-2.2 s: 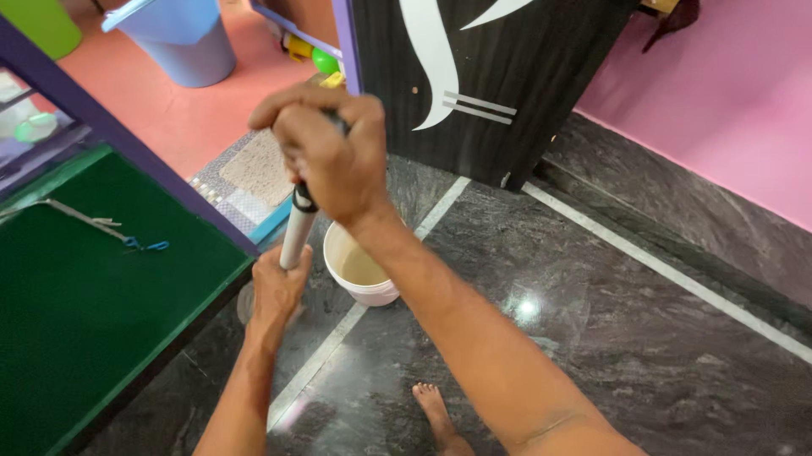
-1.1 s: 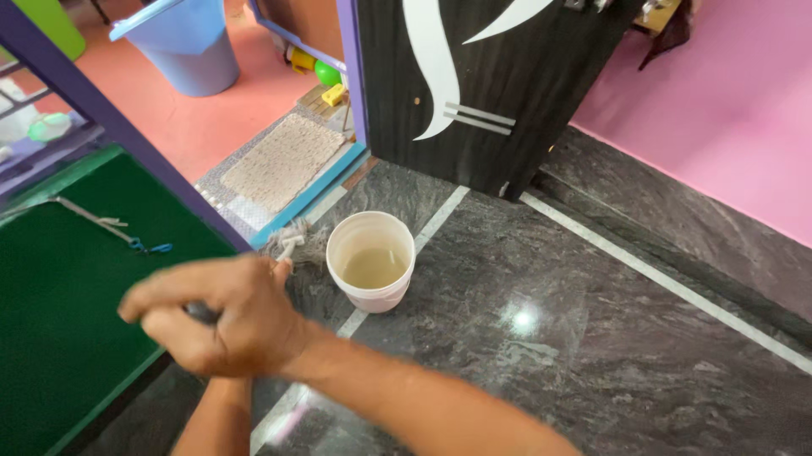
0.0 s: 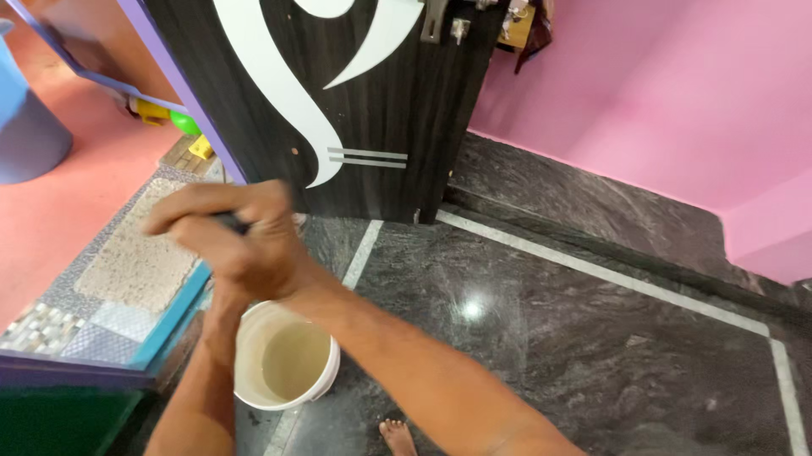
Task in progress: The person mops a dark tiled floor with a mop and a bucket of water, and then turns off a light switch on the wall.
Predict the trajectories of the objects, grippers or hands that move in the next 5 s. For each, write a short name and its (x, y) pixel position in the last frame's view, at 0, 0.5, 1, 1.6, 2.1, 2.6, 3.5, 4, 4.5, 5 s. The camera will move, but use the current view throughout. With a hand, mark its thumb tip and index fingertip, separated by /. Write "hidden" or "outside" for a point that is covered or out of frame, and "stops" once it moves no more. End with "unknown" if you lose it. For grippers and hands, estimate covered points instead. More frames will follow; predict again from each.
white-handled string mop: (232, 224) (207, 308) (248, 220) (254, 281) (281, 206) (290, 232) (302, 221) (206, 256) (153, 312) (193, 296)
left hand: (268, 246)/(262, 247) (229, 322)/(221, 323) (286, 227)/(282, 222) (266, 304)/(254, 307) (297, 211)/(292, 210) (298, 249)/(290, 251) (319, 227)/(311, 225) (231, 252)/(225, 259) (186, 297)/(178, 299) (226, 282)/(221, 282)
right hand: (184, 223)/(160, 236) (216, 154)/(193, 158) (238, 218)/(216, 219) (293, 147)/(277, 152) (307, 131)/(283, 136) (350, 128)/(331, 128) (340, 163)/(314, 178) (288, 87)/(279, 120) (168, 235)/(139, 246) (196, 292)/(172, 303)

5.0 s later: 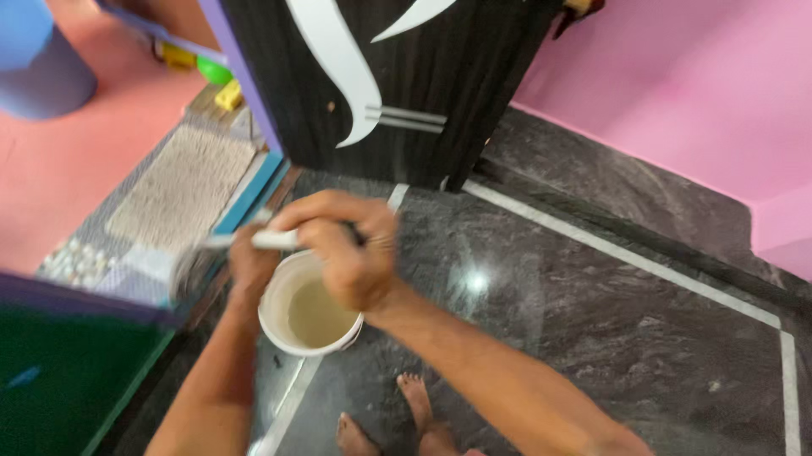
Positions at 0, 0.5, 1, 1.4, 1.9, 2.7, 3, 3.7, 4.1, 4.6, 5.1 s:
white-handled string mop: (264, 239) (261, 255) (268, 239) (271, 187) (338, 147) (327, 108) (326, 130) (290, 229) (325, 190) (305, 205) (211, 335)
left hand: (276, 233)/(270, 233) (279, 251)/(272, 246) (286, 239)/(279, 242) (289, 194)/(289, 185) (350, 159)/(344, 159) (338, 135)/(325, 123) (337, 150)/(328, 143) (297, 240)/(288, 246) (331, 198)/(325, 196) (326, 206)/(320, 209) (246, 306)/(233, 302)
right hand: (316, 227)/(293, 235) (332, 232)/(320, 244) (360, 148)/(334, 147) (272, 145)/(247, 143) (382, 93)/(359, 96) outside (397, 69)/(374, 70) (384, 99)/(367, 112) (417, 100)/(393, 118) (347, 32)/(317, 18) (149, 157)/(140, 124)

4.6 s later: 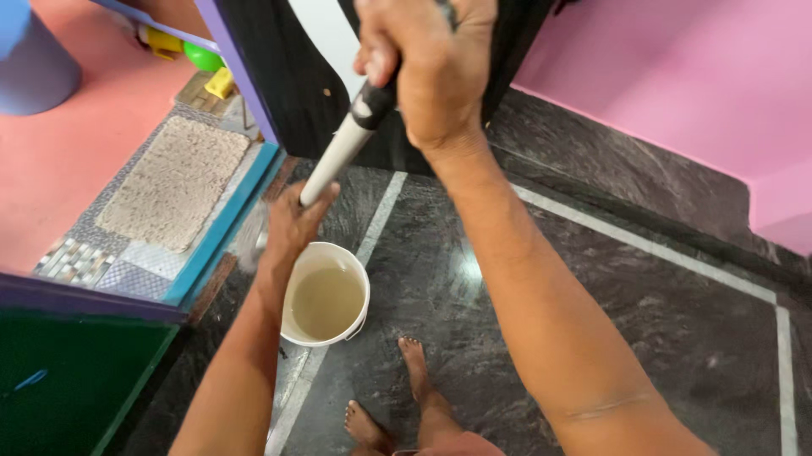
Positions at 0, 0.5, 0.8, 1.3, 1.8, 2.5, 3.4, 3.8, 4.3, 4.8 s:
white-handled string mop: (313, 190) (226, 326) (249, 391) (240, 377) outside (275, 433) outside outside outside outside
left hand: (332, 191)/(325, 194) (256, 295)/(241, 291) (270, 355)/(258, 357) (245, 335)/(240, 338) outside (282, 349)/(278, 357) outside outside outside outside
right hand: (364, 1)/outside (167, 141)/(153, 105) (255, 180)/(238, 188) (235, 333)/(232, 392) (349, 353)/(346, 393) (360, 419)/(367, 437) outside unknown

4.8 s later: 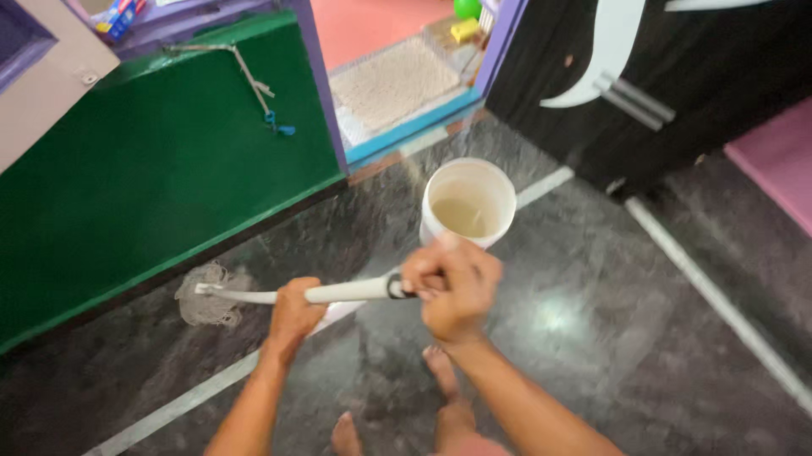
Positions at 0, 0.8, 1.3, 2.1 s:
white-handled string mop: (317, 294) (166, 438) outside outside
left hand: (322, 299)/(316, 300) (216, 394)/(210, 385) (188, 441)/(182, 435) outside
right hand: (449, 235)/(425, 272) (233, 414)/(226, 416) outside outside

